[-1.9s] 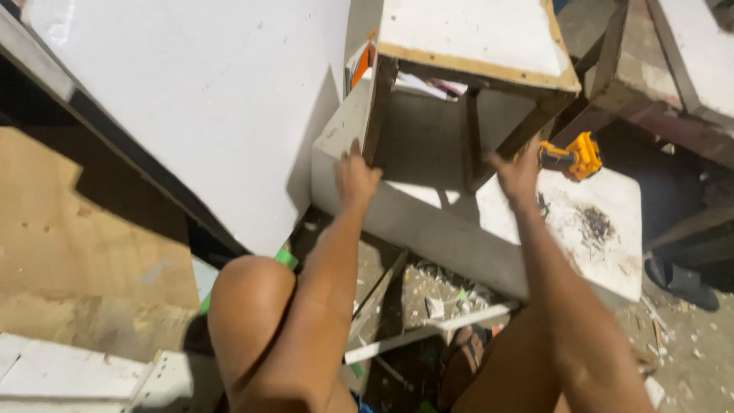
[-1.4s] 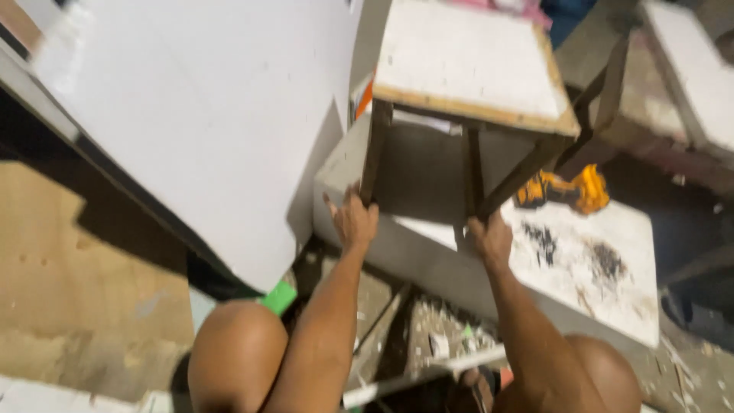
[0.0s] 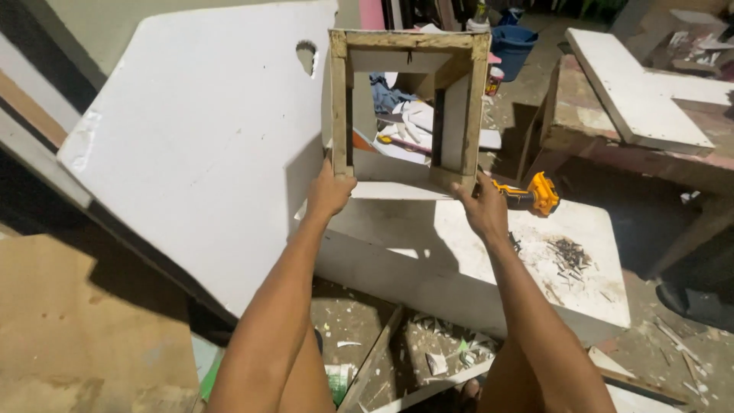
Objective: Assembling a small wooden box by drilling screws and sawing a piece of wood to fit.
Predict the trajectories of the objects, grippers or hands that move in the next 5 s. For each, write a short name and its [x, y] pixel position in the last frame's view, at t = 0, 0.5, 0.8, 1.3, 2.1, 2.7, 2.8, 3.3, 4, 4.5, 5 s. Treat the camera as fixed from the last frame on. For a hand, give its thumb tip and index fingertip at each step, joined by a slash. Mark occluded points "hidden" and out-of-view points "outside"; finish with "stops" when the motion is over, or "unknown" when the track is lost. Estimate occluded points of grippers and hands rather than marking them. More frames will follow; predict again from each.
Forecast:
small wooden box with white panels: [408, 109] [407, 107] [407, 110] [412, 123] [414, 123] [407, 132] [409, 131] [406, 139] [404, 147] [428, 138] [416, 132]
left hand: [350, 180]/[332, 159] [348, 181]/[334, 161] [350, 179]/[339, 163] [365, 96]/[325, 43] [352, 107]/[336, 60] [355, 91]/[339, 74] [349, 89]/[337, 72] [352, 120]/[321, 83] [346, 231]/[336, 230] [417, 245]/[398, 206] [364, 223]/[346, 213]
right hand: [455, 188]/[470, 172] [455, 186]/[472, 171] [459, 186]/[476, 169] [461, 204]/[484, 150] [465, 204]/[491, 156] [459, 204]/[483, 158] [463, 203]/[485, 157] [460, 210]/[481, 163] [441, 234]/[461, 200] [492, 209]/[509, 196] [459, 224]/[474, 210]

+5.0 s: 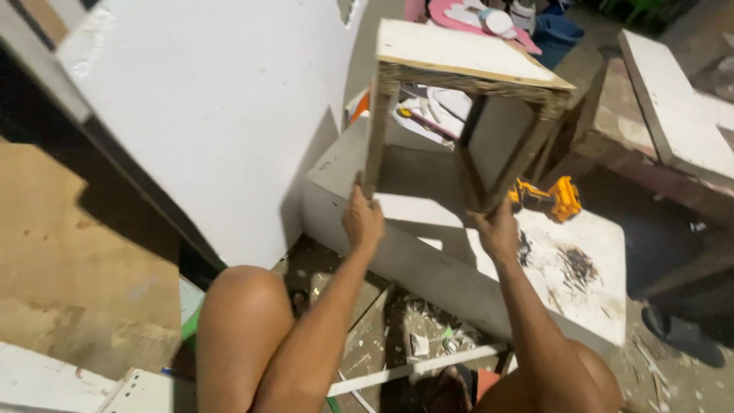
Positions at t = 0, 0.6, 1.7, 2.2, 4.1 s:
small wooden box with white panels: [459, 115] [423, 132] stops
long thin white wood strip: [413, 368] [413, 368] [413, 368] [422, 357] hidden
short wood piece with one black face: [580, 373] [580, 373] [580, 373] [580, 373] [622, 385]
left hand: [376, 200]/[359, 187] [360, 228]/[332, 202] [331, 351]/[323, 341] [348, 376]/[349, 366] unknown
right hand: [472, 217]/[490, 205] [573, 240]/[578, 250] [606, 277]/[609, 282] [617, 297]/[618, 293] [558, 370]/[557, 367]

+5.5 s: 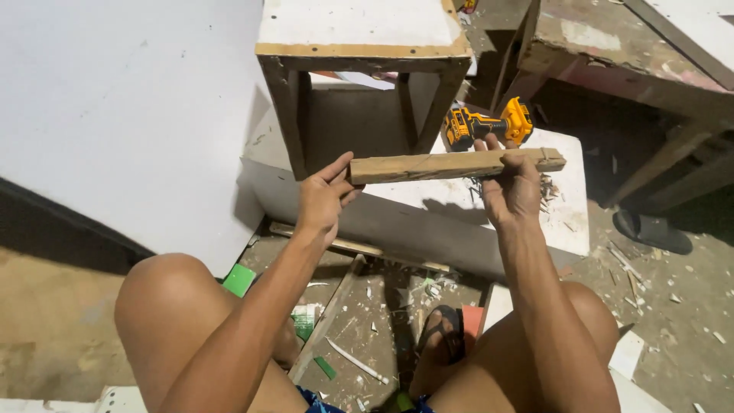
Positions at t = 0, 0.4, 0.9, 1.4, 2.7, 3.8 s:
short wood piece with one black face: [456, 165] [447, 154] [458, 163] [475, 184] [340, 176] [332, 191]
left hand: [352, 188]/[346, 155] [351, 170]/[345, 153] [360, 168]/[348, 146] [402, 251]/[401, 217] [290, 158]/[303, 174] [276, 176]/[243, 167]
right hand: [508, 157]/[511, 144] [507, 151]/[506, 137] [510, 162]/[517, 150] [512, 149]/[509, 137] [436, 188]/[424, 188] [413, 181]/[414, 184]

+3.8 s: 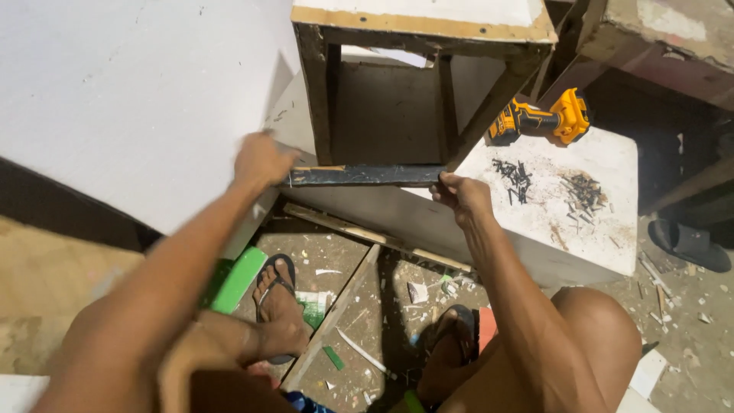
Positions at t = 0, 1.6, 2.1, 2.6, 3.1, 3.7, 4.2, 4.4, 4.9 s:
short wood piece with one black face: [356, 176] [371, 178] [369, 175] [376, 175] [379, 174] [379, 173] [376, 171] [373, 179] [491, 217]
hand saw with blue handle: [648, 349] [648, 349] [570, 349] [476, 350] [361, 351] [250, 298] [276, 257] [292, 261] [520, 344]
left hand: [297, 154]/[263, 142] [333, 168]/[310, 175] [334, 169]/[309, 171] [340, 170]/[315, 168] [345, 168]/[320, 168] [341, 166]/[312, 174] [338, 167]/[310, 175] [337, 173]/[305, 184] [452, 204]/[412, 210]
right hand: [445, 172]/[445, 175] [455, 377]/[465, 364] unknown

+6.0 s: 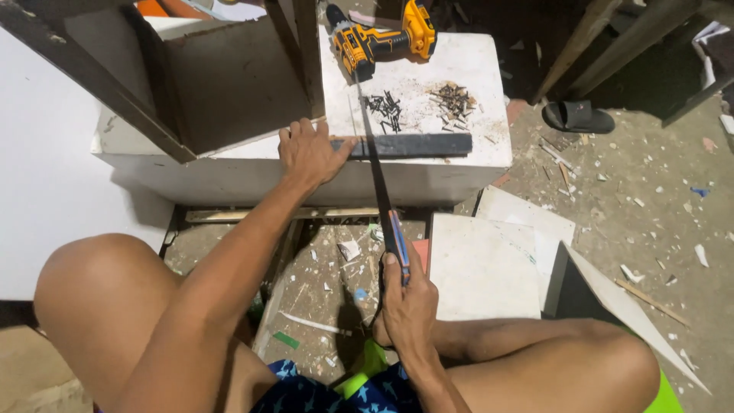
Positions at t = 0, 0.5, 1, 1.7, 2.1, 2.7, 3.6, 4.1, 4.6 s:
short wood piece with one black face: [390, 146] [394, 141] [391, 146] [396, 150] [546, 85] [555, 139] [544, 140] [544, 143] [549, 144]
hand saw with blue handle: [381, 189] [372, 191] [368, 186] [387, 244] [502, 235] [558, 206] [538, 173] [542, 141] [548, 123]
left hand: [355, 135]/[324, 130] [357, 136]/[352, 138] [357, 142]/[352, 143] [358, 146]/[351, 129] [477, 106]/[477, 86] [515, 138]/[510, 126] [515, 124]/[500, 121] [516, 125]/[505, 120] [520, 127]/[507, 127]
right hand: [391, 261]/[396, 233] [378, 265]/[386, 241] [377, 254]/[385, 231] [398, 318]/[406, 296] [501, 320]/[505, 304] [562, 278]/[567, 261] [543, 233]/[538, 218] [533, 191]/[530, 188] [532, 175]/[528, 178]

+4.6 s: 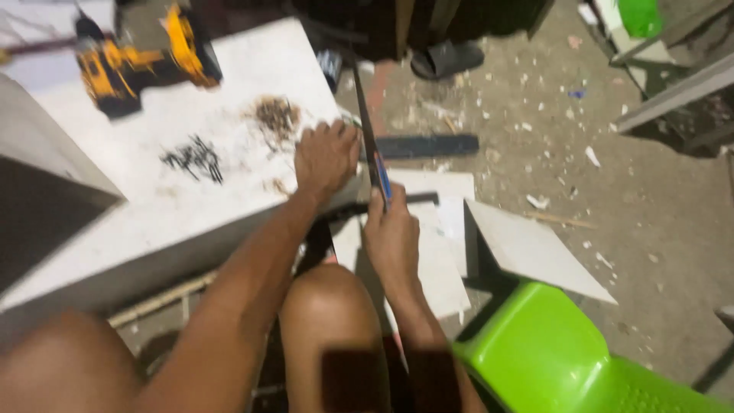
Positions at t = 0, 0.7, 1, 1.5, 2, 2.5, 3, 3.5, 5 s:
short wood piece with one black face: [396, 147] [386, 151] [383, 147] [386, 144] [394, 167] [383, 142] [386, 153] [389, 134] [388, 141]
hand saw with blue handle: [369, 140] [379, 236] [358, 149] [368, 181] [368, 153] [376, 193] [372, 186] [357, 135] [363, 130]
left hand: [357, 140]/[347, 142] [349, 137]/[339, 139] [348, 138]/[337, 144] [344, 136]/[335, 140] [349, 152]/[341, 159] [348, 138]/[341, 143] [352, 138]/[342, 144] [353, 157]/[339, 142] [345, 131]/[337, 144]
right hand: [372, 208]/[376, 206] [376, 312]/[387, 295] [365, 218]/[368, 207] [381, 252]/[384, 235] [366, 191]/[375, 187] [391, 265]/[394, 236] [389, 254]/[401, 225] [372, 208]/[383, 173] [371, 217]/[384, 186]

